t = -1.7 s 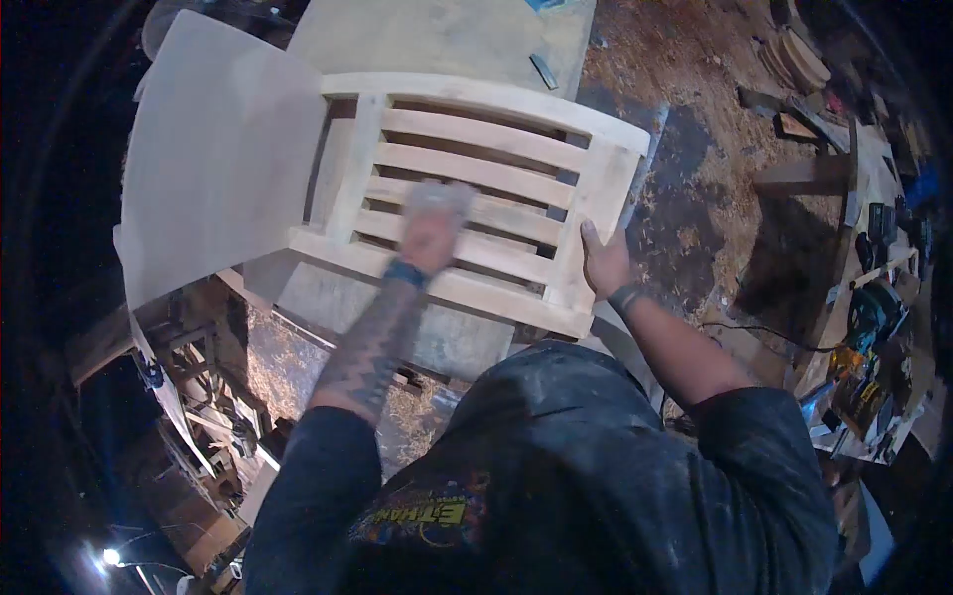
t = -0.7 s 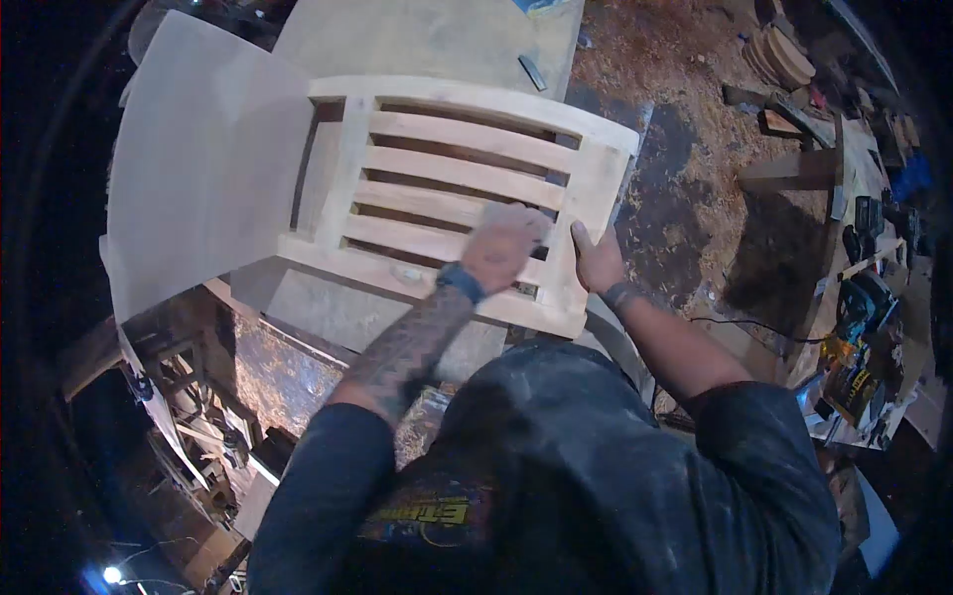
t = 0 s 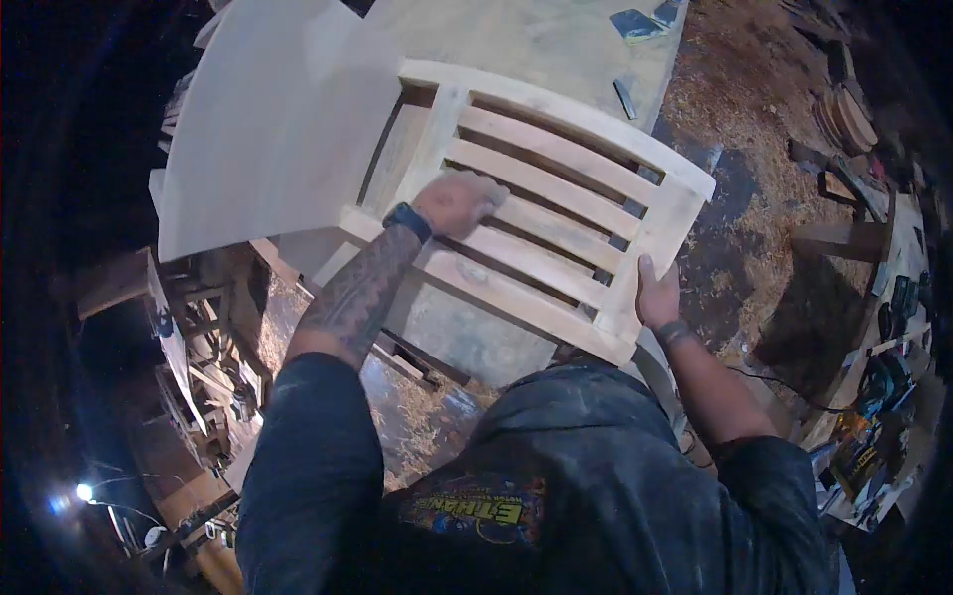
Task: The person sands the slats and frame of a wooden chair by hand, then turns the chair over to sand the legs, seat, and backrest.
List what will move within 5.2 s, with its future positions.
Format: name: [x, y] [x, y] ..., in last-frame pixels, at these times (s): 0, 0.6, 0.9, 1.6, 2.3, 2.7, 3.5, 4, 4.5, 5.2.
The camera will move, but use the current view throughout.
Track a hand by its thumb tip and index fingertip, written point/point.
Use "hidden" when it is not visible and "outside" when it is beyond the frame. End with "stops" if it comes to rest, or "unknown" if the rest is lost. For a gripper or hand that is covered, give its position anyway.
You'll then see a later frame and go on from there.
wooden slat-back chair: [424, 161] [428, 156] [425, 152] [424, 149] [425, 147] [423, 147] [422, 150] [433, 145] [438, 147] [448, 147]
folded gray sandpaper: [485, 195] [440, 135] [511, 176] [516, 169] [488, 151] [499, 164] [503, 164] [550, 187] [566, 183] [526, 174]
left hand: [493, 208]/[501, 196] [449, 163]/[462, 137] [511, 196]/[533, 184] [515, 180]/[531, 166] [495, 176]/[510, 156] [494, 183]/[507, 162] [502, 182]/[510, 161] [537, 193]/[543, 172] [569, 194]/[579, 180] [536, 184]/[538, 167]

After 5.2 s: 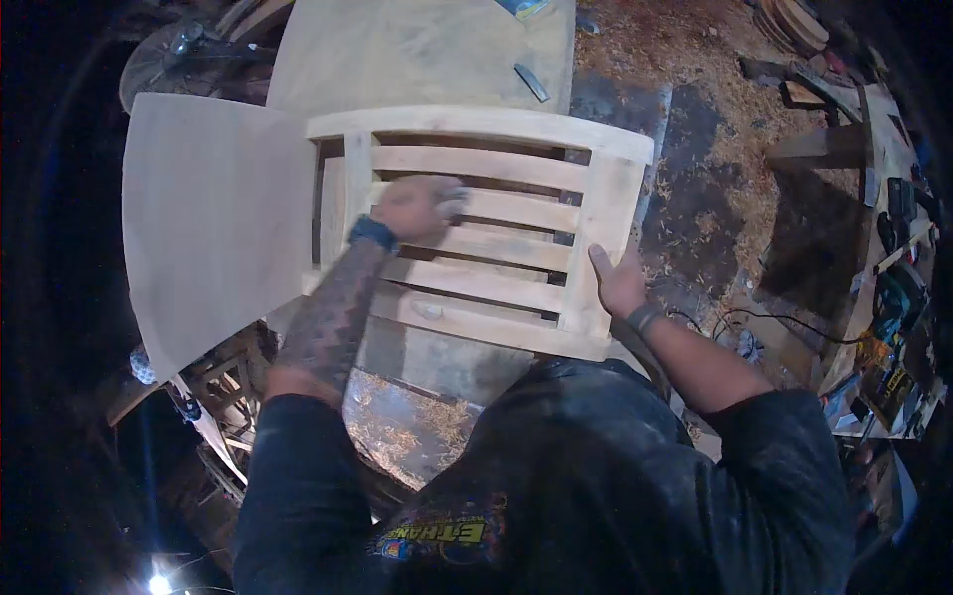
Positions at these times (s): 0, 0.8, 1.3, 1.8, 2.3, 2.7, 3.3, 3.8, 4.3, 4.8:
folded gray sandpaper: [447, 199] [530, 209] [557, 213] [500, 187] [506, 163] [524, 160] [430, 154] [441, 154] [425, 163] [411, 159]
left hand: [458, 206]/[458, 186] [529, 228]/[549, 201] [557, 234]/[568, 208] [514, 201]/[524, 175] [521, 187]/[529, 161] [537, 177]/[544, 156] [444, 166]/[449, 148] [449, 176]/[465, 155] [437, 177]/[445, 149] [423, 181]/[434, 158]
right hand: [593, 249]/[608, 235] [593, 248]/[607, 234] [594, 248]/[610, 233] [591, 249]/[610, 235] [640, 92]/[642, 88] [600, 104]/[606, 101] [593, 110]/[606, 117] stops

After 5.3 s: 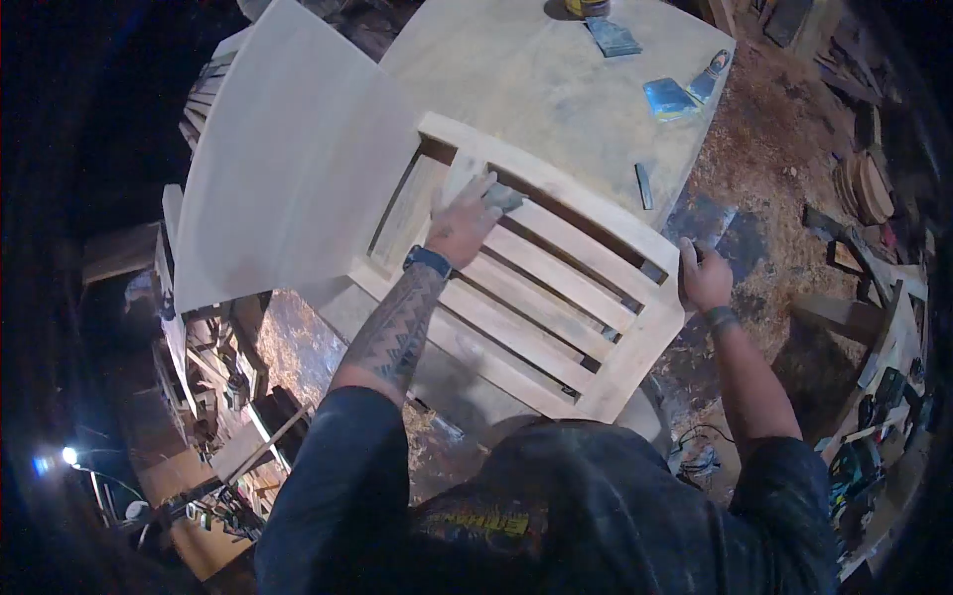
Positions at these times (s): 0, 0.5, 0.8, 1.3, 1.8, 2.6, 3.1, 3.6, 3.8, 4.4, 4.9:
folded gray sandpaper: [503, 196] [609, 352] [581, 379] [572, 423] [642, 375] [629, 374] [618, 359] [618, 377] [615, 386] [618, 388] [628, 339]
left hand: [509, 227]/[527, 206] [600, 364]/[612, 349] [545, 377]/[558, 352] [523, 334]/[522, 300] [477, 299]/[467, 267] stops
right hand: [685, 242]/[693, 253] [684, 247]/[698, 235] [602, 341]/[574, 359] [575, 433]/[578, 411] [646, 377]/[650, 358] [593, 407]/[615, 359] [575, 398]/[604, 346] [564, 400]/[616, 357] [563, 401]/[614, 362] [569, 419]/[610, 368] [584, 380]/[625, 326]

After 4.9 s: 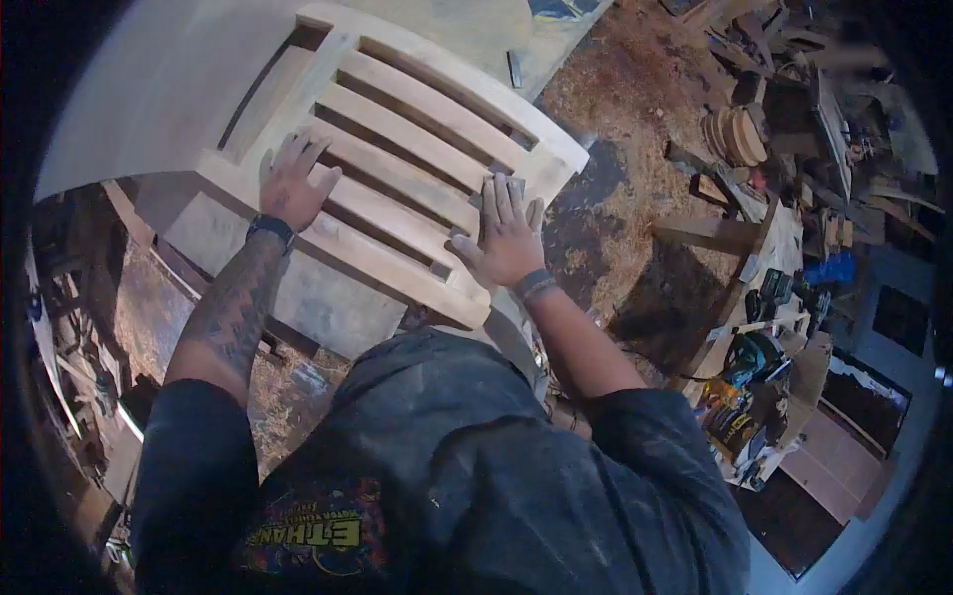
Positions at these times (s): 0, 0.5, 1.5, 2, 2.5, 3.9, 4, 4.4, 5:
wooden slat-back chair: [304, 98] [301, 101] [303, 93] [302, 92] [277, 106] [184, 143] [184, 143] [180, 114] [152, 113]
folded gray sandpaper: [502, 198] [507, 197] [527, 202] [541, 170] [447, 268] [603, 282] [612, 283] [381, 46] hidden
left hand: [332, 172]/[323, 140] [333, 173]/[325, 139] [332, 173]/[326, 138] [333, 175]/[325, 138] [329, 176]/[317, 145] [145, 159]/[119, 147] unknown
right hand: [456, 248]/[497, 185] [452, 238]/[509, 188] [476, 233]/[519, 181] [484, 190]/[537, 151] [425, 330]/[439, 258] [617, 300]/[616, 285] [609, 275]/[607, 262] [399, 17]/[372, 4] unknown

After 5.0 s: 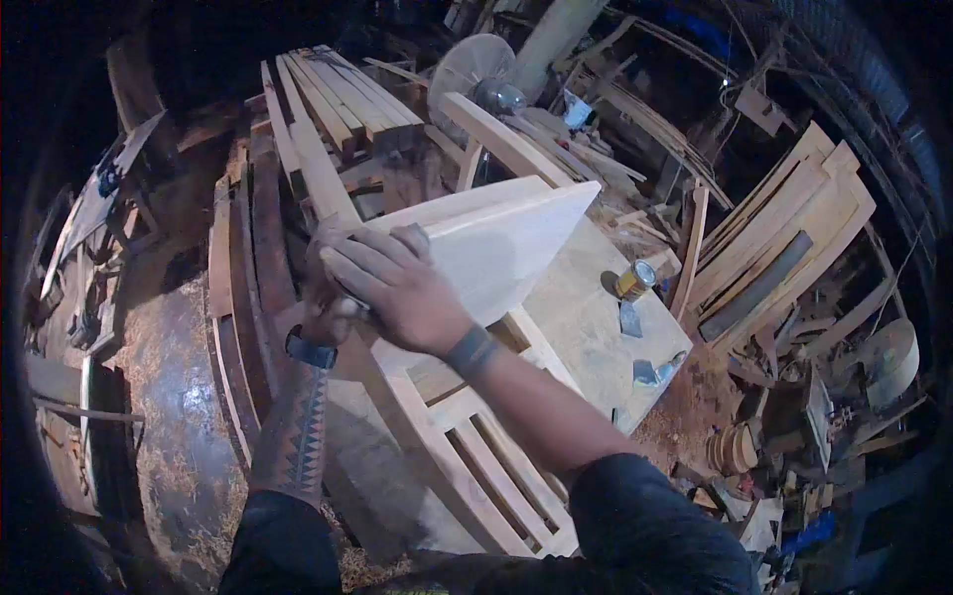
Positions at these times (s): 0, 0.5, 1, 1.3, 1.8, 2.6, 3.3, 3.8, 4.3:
wooden slat-back chair: [454, 350] [467, 346] [465, 355] [463, 353] [472, 342] [468, 339] [451, 358] [459, 352] [477, 342]
folded gray sandpaper: [399, 247] [407, 253] [470, 223] [406, 240] [553, 203] [588, 188] [346, 262] [371, 255] [428, 256]
left hand: [334, 289]/[351, 245] [364, 298]/[348, 226] [356, 293]/[357, 256] [354, 290]/[355, 253] [364, 293]/[365, 249] [326, 279]/[342, 255] [310, 310]/[320, 284] [362, 333]/[357, 303] [499, 472]/[491, 435]
right hand: [368, 298]/[336, 255] [352, 315]/[322, 260] [486, 246]/[470, 231] [450, 272]/[428, 252] [542, 210]/[533, 193] [561, 200]/[569, 170] [325, 325]/[289, 279] [382, 287]/[354, 258] [405, 283]/[389, 244]

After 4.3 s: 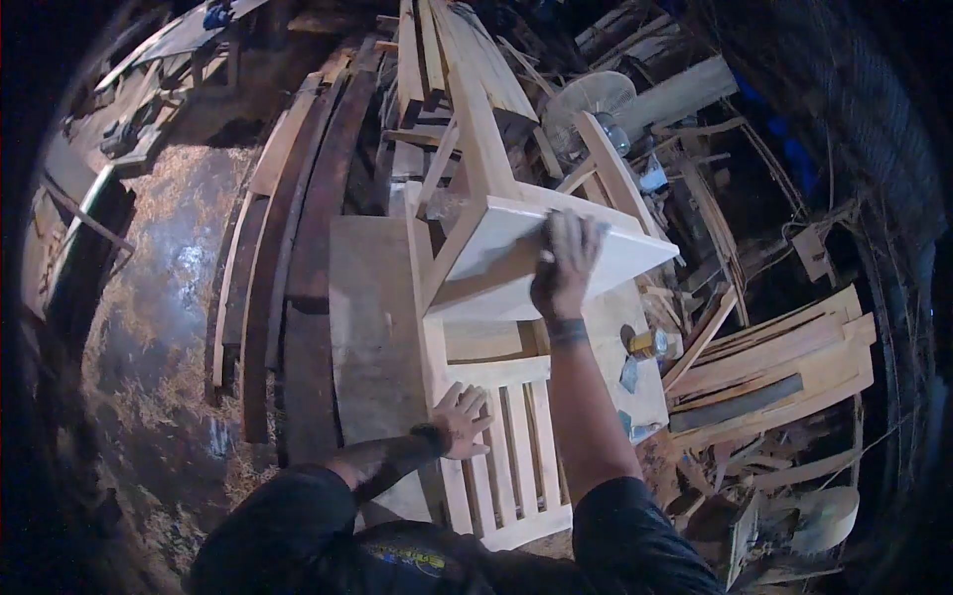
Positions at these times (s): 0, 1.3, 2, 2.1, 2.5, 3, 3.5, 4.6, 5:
wooden slat-back chair: [503, 330] [498, 342] [509, 365] [509, 362] [530, 386] [526, 394] [531, 399] outside outside
folded gray sandpaper: [557, 234] [568, 200] [628, 442] [633, 465] [583, 507] [579, 518] [579, 524] outside [852, 564]
left hand: [485, 450]/[491, 414] [481, 453]/[484, 427] [466, 537]/[469, 514] [471, 550]/[471, 530] [491, 547]/[459, 534] [475, 531]/[439, 528] [482, 545]/[453, 545] unknown
right hand: [524, 244]/[532, 207] [556, 224]/[557, 208] [664, 434]/[648, 421] [660, 454]/[651, 440] [576, 487]/[566, 492] [567, 510]/[564, 508] [566, 514]/[561, 516] outside unknown

